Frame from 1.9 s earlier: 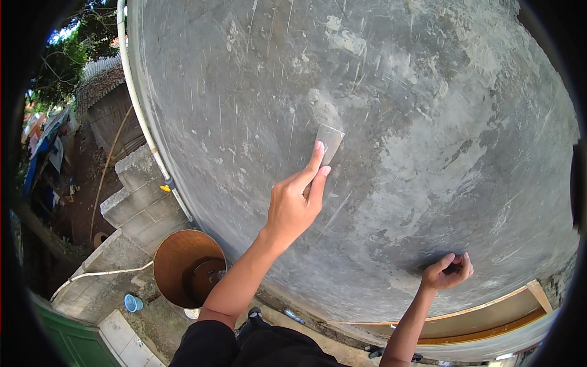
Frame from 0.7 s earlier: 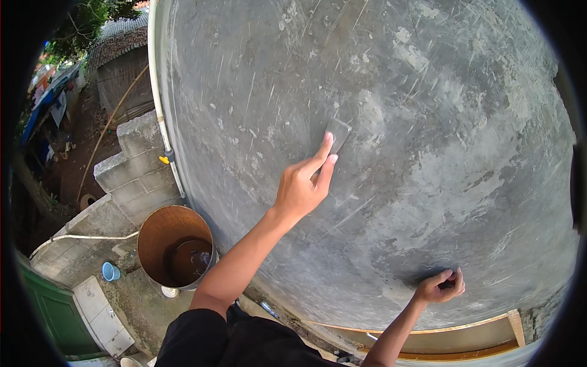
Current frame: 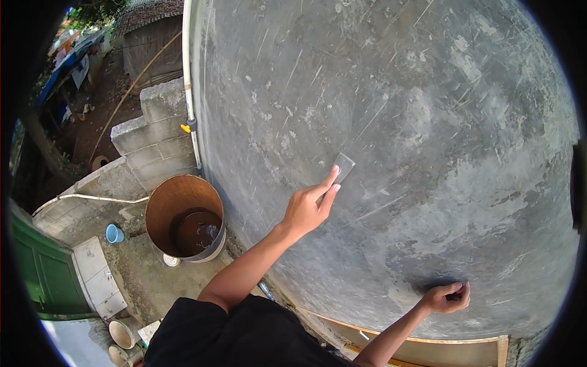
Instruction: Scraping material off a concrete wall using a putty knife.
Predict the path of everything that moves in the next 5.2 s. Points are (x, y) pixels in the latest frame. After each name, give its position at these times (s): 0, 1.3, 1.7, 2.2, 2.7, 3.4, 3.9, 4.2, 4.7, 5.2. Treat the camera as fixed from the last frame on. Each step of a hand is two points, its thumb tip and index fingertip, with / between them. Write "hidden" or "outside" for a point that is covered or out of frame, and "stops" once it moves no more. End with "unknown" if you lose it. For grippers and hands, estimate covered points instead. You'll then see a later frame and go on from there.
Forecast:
metal putty knife: (337, 176) (268, 130) (256, 134) (262, 163) (261, 166) (244, 154) (274, 206) (299, 238) (310, 240) (309, 225)
left hand: (338, 185)/(340, 161) (274, 136)/(268, 129) (263, 140)/(256, 133) (262, 162)/(256, 156) (260, 164)/(255, 157) (249, 157)/(247, 155) (278, 208)/(275, 204) (303, 237)/(298, 230) (313, 239)/(308, 230) (310, 231)/(305, 214)
right hand: (461, 283)/(468, 282) (464, 269)/(476, 275) (438, 232)/(459, 237) (433, 229)/(451, 231) (435, 232)/(453, 232) (432, 228)/(452, 229) (433, 231)/(447, 233) (432, 241)/(441, 241) (427, 241)/(436, 243) (429, 236)/(435, 240)

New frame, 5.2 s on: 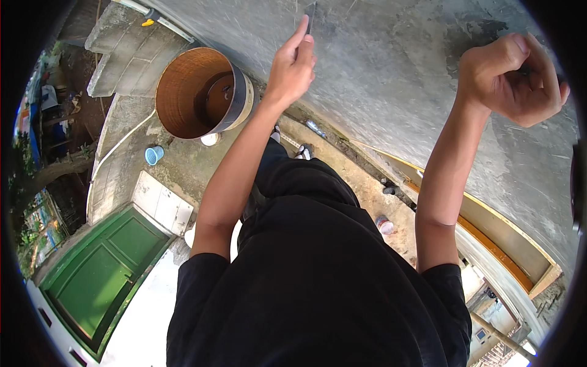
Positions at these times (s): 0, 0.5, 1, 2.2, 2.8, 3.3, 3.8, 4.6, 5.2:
metal putty knife: (307, 28) (275, 20) (248, 9) outside outside outside outside outside (209, 8)
left hand: (309, 34)/(299, 16) (284, 25)/(271, 13) (263, 3)/outside outside (226, 2)/outside outside outside outside (214, 13)/(212, 8)

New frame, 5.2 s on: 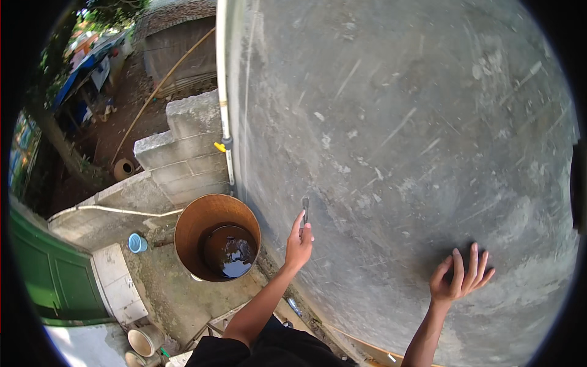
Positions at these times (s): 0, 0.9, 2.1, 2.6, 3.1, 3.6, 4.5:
metal putty knife: (305, 216) (427, 337) (441, 344) (426, 336) (419, 344) (426, 337) (404, 330)
left hand: (310, 227)/(304, 214) (436, 322)/(446, 315) (454, 298)/(468, 290) (461, 291)/(476, 284) (463, 294)/(480, 284) (463, 304)/(483, 294) (453, 279)/(473, 272)
right hand: (455, 259)/(456, 252) (423, 342)/(436, 333) (435, 344)/(445, 345) (420, 338)/(430, 336) (414, 345)/(423, 343) (422, 330)/(434, 339) (398, 325)/(413, 331)

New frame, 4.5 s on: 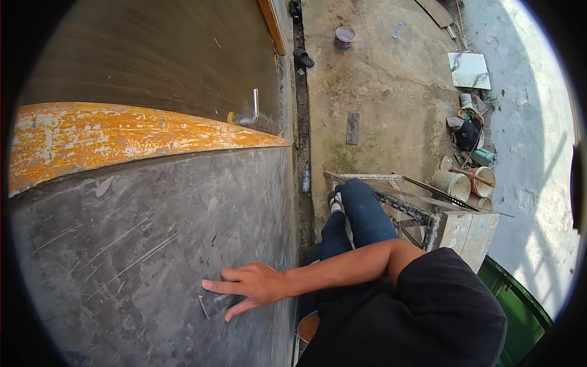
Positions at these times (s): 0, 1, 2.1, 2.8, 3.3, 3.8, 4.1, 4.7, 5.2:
metal putty knife: (223, 301) (214, 289) (229, 225) (280, 143) (294, 148) (277, 153) (269, 158) (267, 151) (273, 144)
right hand: (233, 319)/(203, 280) (226, 317)/(193, 273) (239, 237)/(207, 208) (289, 140)/(280, 144) (302, 147)/(277, 149) (290, 150)/(272, 151) (279, 156)/(263, 157) (273, 148)/(260, 149) (278, 143)/(278, 140)

